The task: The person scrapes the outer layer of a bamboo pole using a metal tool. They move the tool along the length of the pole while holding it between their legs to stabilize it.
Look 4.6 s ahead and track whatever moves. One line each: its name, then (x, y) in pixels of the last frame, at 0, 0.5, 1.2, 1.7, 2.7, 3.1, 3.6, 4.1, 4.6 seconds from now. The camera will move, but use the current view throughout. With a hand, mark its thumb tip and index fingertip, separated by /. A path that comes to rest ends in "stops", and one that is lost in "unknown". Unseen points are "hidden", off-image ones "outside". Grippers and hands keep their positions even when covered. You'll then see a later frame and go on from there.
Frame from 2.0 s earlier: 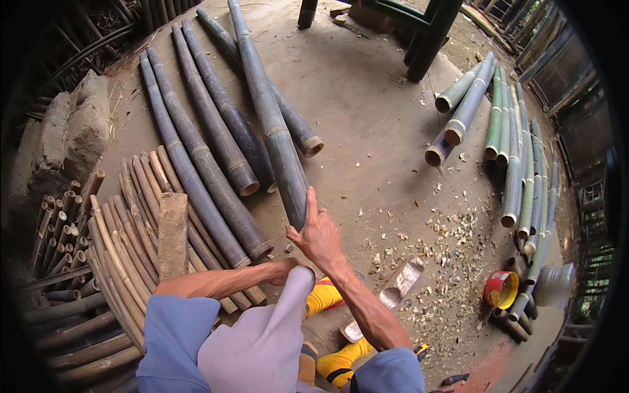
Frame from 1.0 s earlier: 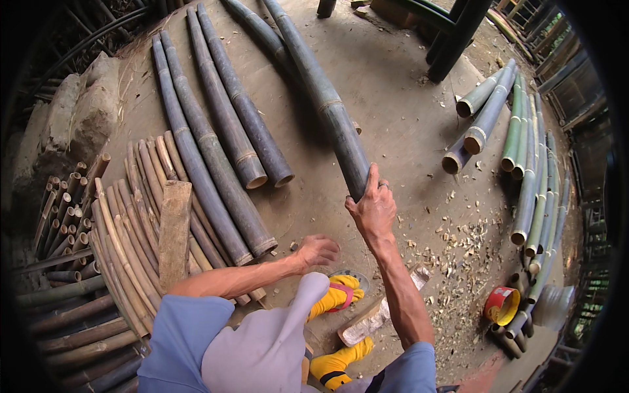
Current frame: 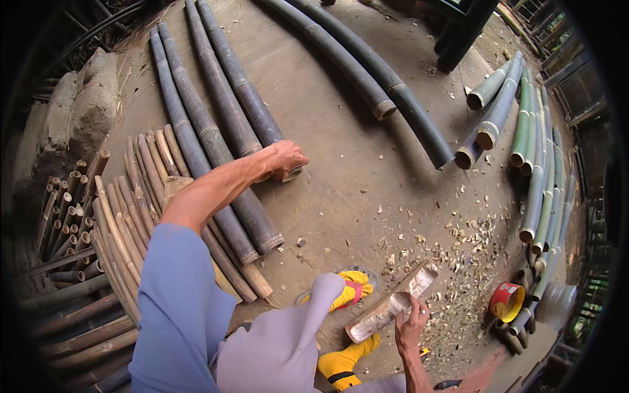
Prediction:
dark purple-gray bamboo pole: (241, 84) (265, 95) (437, 230) (400, 248) (376, 226) (359, 207) (367, 216) stops
pale notched wooden block: (395, 304) (391, 302) (401, 289) (389, 303) stops
machete with dark handle: hidden hidden outside outside outside (411, 311) (398, 304) (406, 291) (399, 295)
left hand: (278, 172)/(297, 165) (296, 180)/(315, 171) (397, 275)/(416, 267) (367, 270)/(384, 259) (356, 269)/(373, 262) (339, 240)/(356, 228) (337, 244)/(356, 232) (334, 244)/(356, 234) (336, 240)/(362, 233)
right hand: (401, 313)/(414, 296) (358, 323)/(388, 316) (361, 301)/(393, 295) (419, 371)/(431, 361) outside (399, 350)/(412, 340) (392, 339)/(402, 336) (392, 336)/(403, 337) (394, 330)/(404, 328)

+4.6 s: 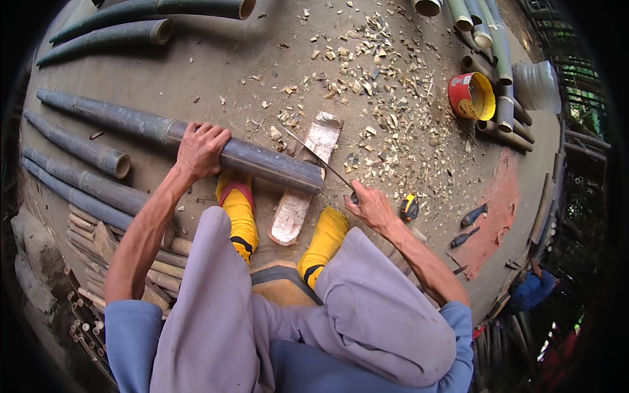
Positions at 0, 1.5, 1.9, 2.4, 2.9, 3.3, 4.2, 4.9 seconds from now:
machete with dark handle: (320, 161) (314, 149) (321, 167) (318, 159) (310, 155) (321, 167) (313, 159) (315, 152)
left hand: (213, 163)/(225, 137) (227, 167)/(240, 143) (231, 163)/(241, 143) (234, 173)/(247, 149) (235, 165)/(245, 145) (239, 165)/(249, 143) (241, 173)/(255, 146) (236, 175)/(250, 149)
right hand: (344, 201)/(355, 192) (341, 204)/(351, 196) (338, 207)/(349, 197) (342, 199)/(352, 191) (338, 210)/(349, 199) (342, 209)/(353, 200) (341, 212)/(349, 204) (342, 205)/(353, 196)

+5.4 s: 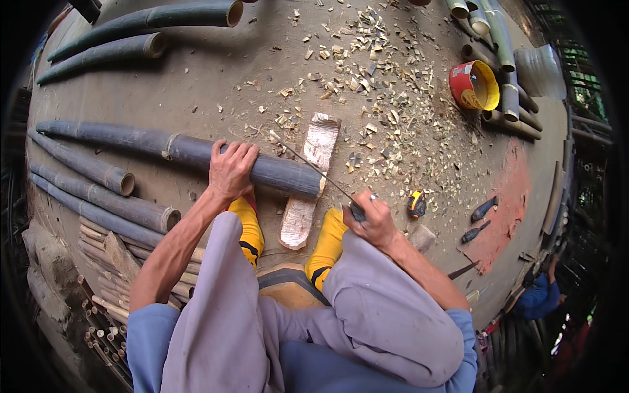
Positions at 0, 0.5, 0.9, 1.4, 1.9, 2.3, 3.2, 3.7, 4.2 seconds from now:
dark purple-gray bamboo pole: (169, 146) (170, 144) (168, 148) (171, 146) (166, 151) (165, 147) (172, 150) (163, 144) (171, 167)
machete with dark handle: (319, 173) (322, 158) (312, 157) (314, 166) (308, 157) (315, 151) (327, 167) (336, 139) (333, 144)
left hand: (244, 178)/(256, 151) (246, 175)/(255, 151) (239, 182)/(251, 155) (242, 177)/(252, 152) (241, 176)/(253, 149) (243, 175)/(252, 149) (240, 175)/(252, 150) (185, 149)/(177, 154) (221, 184)/(240, 167)
right hand: (344, 208)/(354, 197) (343, 203)/(352, 193) (340, 212)/(351, 199) (345, 205)/(354, 194) (342, 209)/(351, 199) (340, 210)/(350, 199) (352, 205)/(358, 194) (363, 182)/(366, 151) (345, 227)/(338, 175)

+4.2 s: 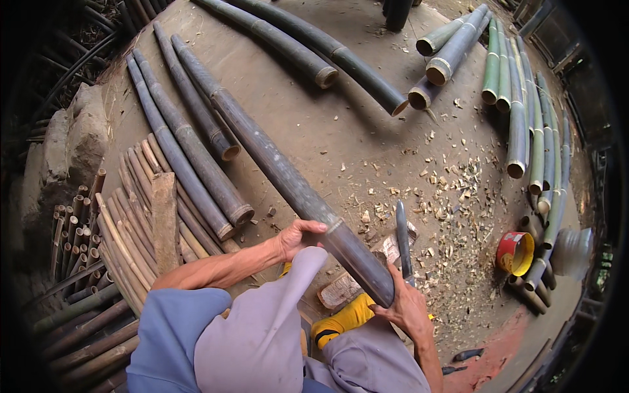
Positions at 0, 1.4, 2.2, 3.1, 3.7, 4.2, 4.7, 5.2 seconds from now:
dark purple-gray bamboo pole: (285, 179) (368, 7) (452, 171) (319, 197) (299, 171) (282, 155) (293, 170) (295, 168)
machete with dark handle: (403, 241) (403, 241) (403, 241) (403, 241) (403, 241) (409, 269) (401, 269) (404, 274)
left hand: (317, 223)/(333, 220) (160, 215)/(168, 146) (397, 169)/(447, 131) (330, 236)/(359, 225) (322, 235)/(355, 217) (332, 234)/(349, 224) (313, 223)/(332, 209) (313, 223)/(331, 209)
right hand: (379, 310)/(396, 272) (480, 298)/(515, 273) unknown

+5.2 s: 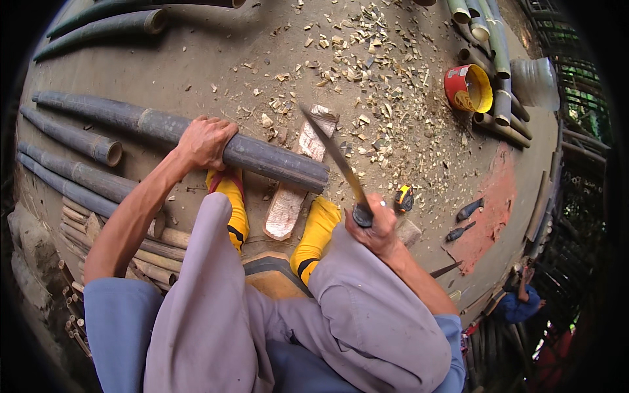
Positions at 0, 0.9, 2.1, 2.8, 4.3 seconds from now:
machete with dark handle: (339, 160) (316, 151) (328, 164) (315, 139) (320, 141)
left hand: (219, 163)/(228, 137) (219, 161)/(229, 135) (222, 151)/(234, 132) (221, 170)/(238, 141) (229, 154)/(236, 142)
right hand: (350, 211)/(359, 192) (342, 205)/(352, 191) (344, 201)/(354, 185) (340, 205)/(351, 188) (342, 200)/(352, 185)

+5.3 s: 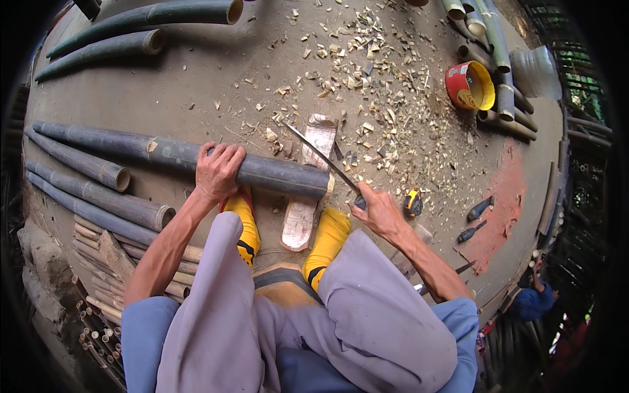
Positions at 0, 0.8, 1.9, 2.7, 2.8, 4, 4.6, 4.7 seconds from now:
dark purple-gray bamboo pole: (170, 152) (171, 148) (172, 143) stops
machete with dark handle: (326, 160) (318, 144) (330, 170) (320, 159) (320, 158) (324, 164) (318, 153) (335, 156)
right hand: (354, 204)/(362, 190) (349, 209)/(357, 194) (347, 206)/(354, 188) (347, 200)/(356, 188) (348, 201)/(356, 189) (340, 209)/(351, 193) stops

